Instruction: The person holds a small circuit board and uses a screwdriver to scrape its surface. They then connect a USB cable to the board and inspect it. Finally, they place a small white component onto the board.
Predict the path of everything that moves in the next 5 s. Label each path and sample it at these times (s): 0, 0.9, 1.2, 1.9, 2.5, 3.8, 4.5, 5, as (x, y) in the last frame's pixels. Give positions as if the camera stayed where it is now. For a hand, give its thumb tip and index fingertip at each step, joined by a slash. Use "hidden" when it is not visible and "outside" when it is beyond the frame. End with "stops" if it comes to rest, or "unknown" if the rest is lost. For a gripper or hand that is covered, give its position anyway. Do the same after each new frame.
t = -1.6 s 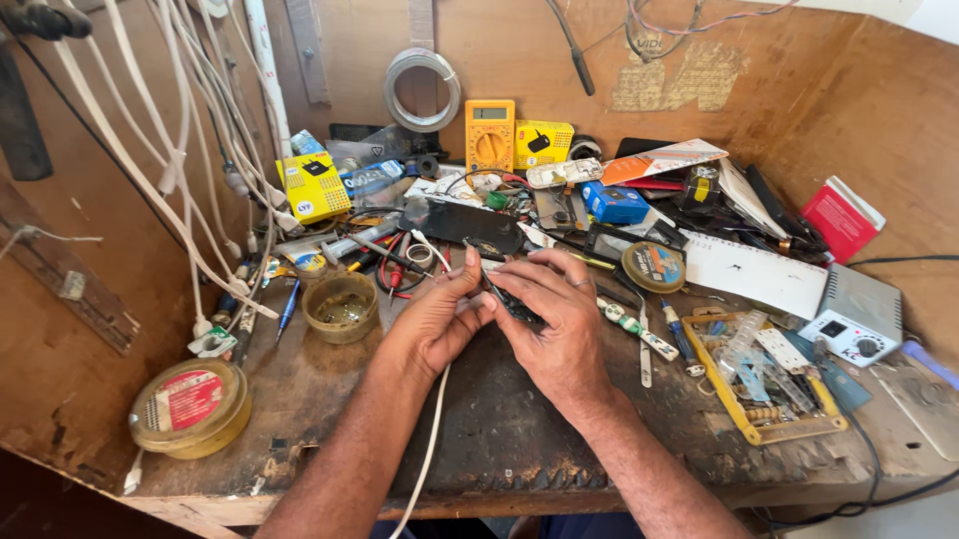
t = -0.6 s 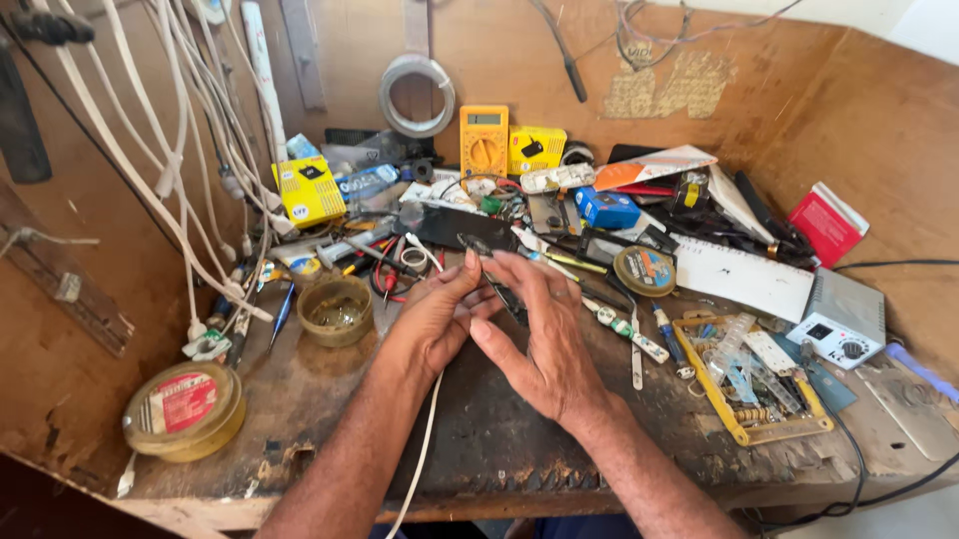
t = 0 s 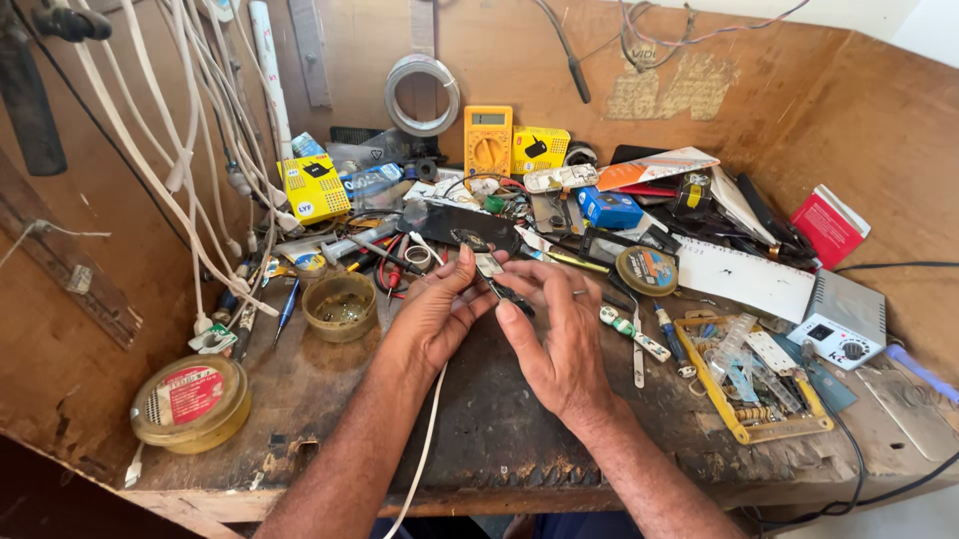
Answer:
right hand: (503, 309)/(518, 269) (546, 281)/(518, 278) (525, 290)/(516, 274) (520, 289)/(508, 263) (520, 289)/(518, 265) (521, 306)/(505, 285) (544, 280)/(518, 281) (499, 304)/(519, 277)

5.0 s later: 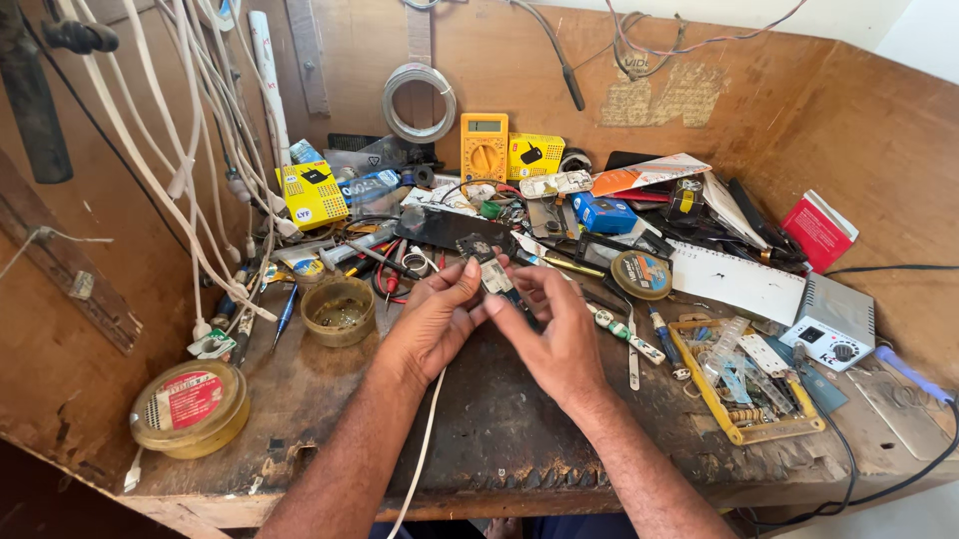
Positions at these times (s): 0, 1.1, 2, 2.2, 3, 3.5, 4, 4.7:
small phone circuit board with screen: (499, 286) (514, 301) (515, 289) stops
left hand: (473, 262)/(493, 256) (508, 285)/(513, 262) (510, 287)/(510, 266) (511, 293)/(511, 264) (501, 284)/(499, 264) (502, 281)/(499, 263) (493, 277)/(501, 258) (492, 277)/(503, 270)
right hand: (495, 306)/(515, 280) (528, 295)/(522, 286) (534, 294)/(529, 284) (532, 296)/(529, 285) (536, 294)/(534, 282) (535, 293)/(533, 283) (514, 305)/(522, 286) (507, 312)/(527, 267)

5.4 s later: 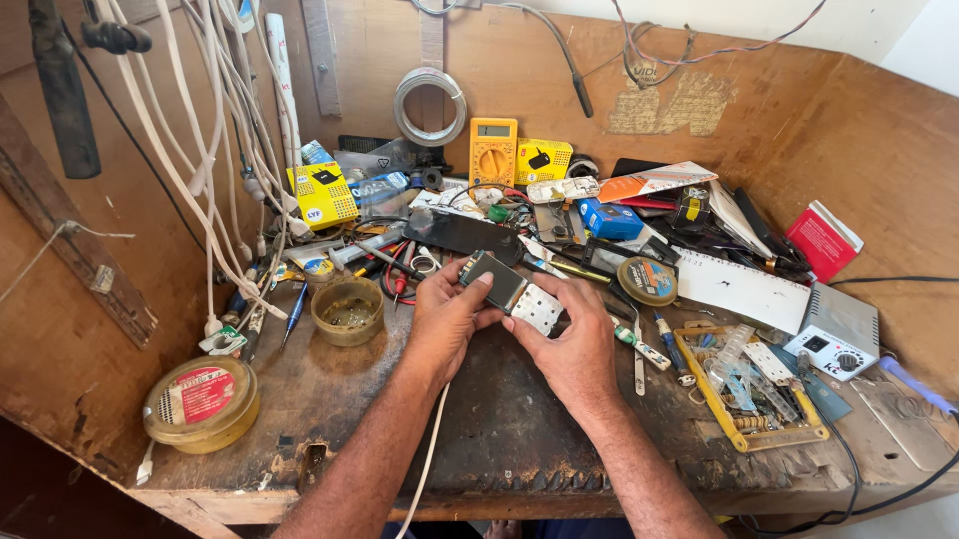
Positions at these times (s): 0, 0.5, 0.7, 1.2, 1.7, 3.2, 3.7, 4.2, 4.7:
small phone circuit board with screen: (512, 293) (512, 294) (515, 295) (515, 296) (522, 301) (534, 310) (531, 310) (533, 315) (532, 319)
white USB cable: (436, 428) (435, 429) (437, 430) (437, 431) (436, 432) (434, 441) (437, 418) (429, 427) (423, 443)
left hand: (487, 275)/(490, 263) (490, 280)/(490, 261) (491, 281)/(489, 261) (496, 286)/(491, 265) (507, 286)/(504, 268) (500, 285)/(507, 280) (482, 265)/(492, 257) (491, 265)/(502, 255) (489, 270)/(500, 259)
right hand: (510, 323)/(537, 278) (510, 325)/(535, 284) (508, 325)/(534, 284) (511, 325)/(534, 288) (512, 324)/(534, 293) (514, 326)/(548, 300) (516, 327)/(545, 297) (514, 318)/(537, 286) (603, 298)/(610, 269)

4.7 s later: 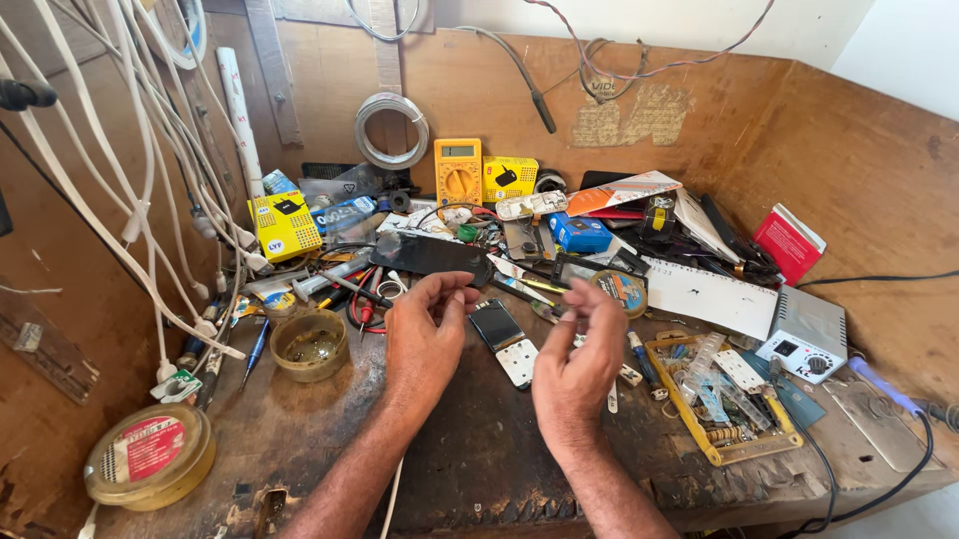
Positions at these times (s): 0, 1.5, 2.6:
white USB cable: (397, 476) (397, 510) (397, 510)
left hand: (456, 293)/(467, 281) (452, 321)/(462, 288) (618, 290)/(600, 247)
right hand: (572, 315)/(576, 286) (528, 326)/(528, 318) (483, 349)/(547, 303)

